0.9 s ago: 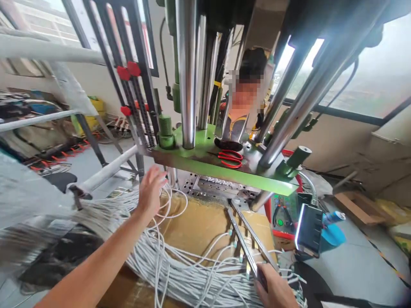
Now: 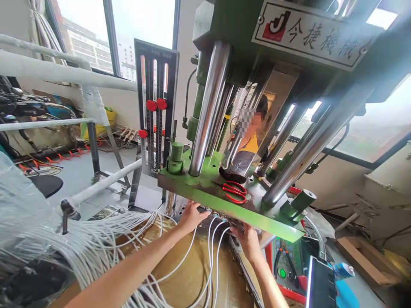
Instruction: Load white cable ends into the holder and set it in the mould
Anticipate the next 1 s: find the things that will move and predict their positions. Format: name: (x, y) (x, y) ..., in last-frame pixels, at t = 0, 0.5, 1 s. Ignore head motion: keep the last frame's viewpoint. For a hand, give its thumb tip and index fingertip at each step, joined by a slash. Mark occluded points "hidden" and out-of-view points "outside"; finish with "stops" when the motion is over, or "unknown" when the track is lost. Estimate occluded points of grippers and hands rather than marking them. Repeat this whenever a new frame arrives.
left hand: (207, 212)/(206, 205) (208, 203)/(206, 200) (210, 212)/(209, 208)

